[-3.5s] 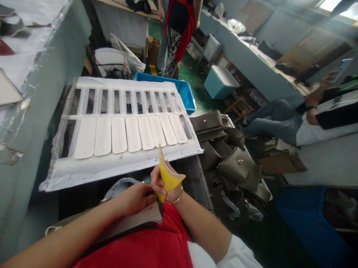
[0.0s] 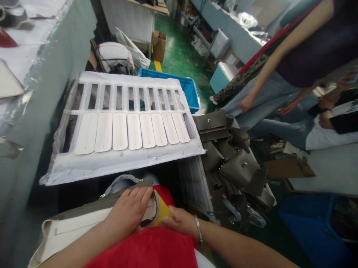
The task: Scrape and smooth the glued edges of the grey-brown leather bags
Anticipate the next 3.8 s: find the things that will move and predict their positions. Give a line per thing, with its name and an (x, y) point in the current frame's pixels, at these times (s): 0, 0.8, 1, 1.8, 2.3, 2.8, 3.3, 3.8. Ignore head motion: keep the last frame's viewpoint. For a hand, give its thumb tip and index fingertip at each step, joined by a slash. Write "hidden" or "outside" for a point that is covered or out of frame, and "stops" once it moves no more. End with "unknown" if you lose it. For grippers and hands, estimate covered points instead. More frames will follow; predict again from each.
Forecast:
yellow plastic scraper: (162, 212) (185, 223) (190, 225) (175, 175) (157, 194) (138, 214) (86, 189) (45, 204)
grey-brown leather bag with white base: (92, 223) (94, 229) (95, 231) (95, 227) (96, 227) (96, 227) (96, 227) (102, 221)
left hand: (141, 216)/(152, 190) (146, 229)/(152, 192) (144, 230)/(151, 192) (146, 226)/(154, 195) unknown
right hand: (161, 221)/(159, 218) (176, 217)/(175, 221) (177, 227)/(176, 217) (166, 173)/(164, 172) unknown

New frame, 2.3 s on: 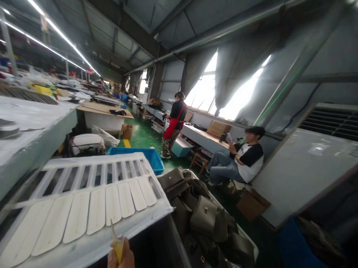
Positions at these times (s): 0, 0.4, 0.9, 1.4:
yellow plastic scraper: (120, 250) outside outside outside

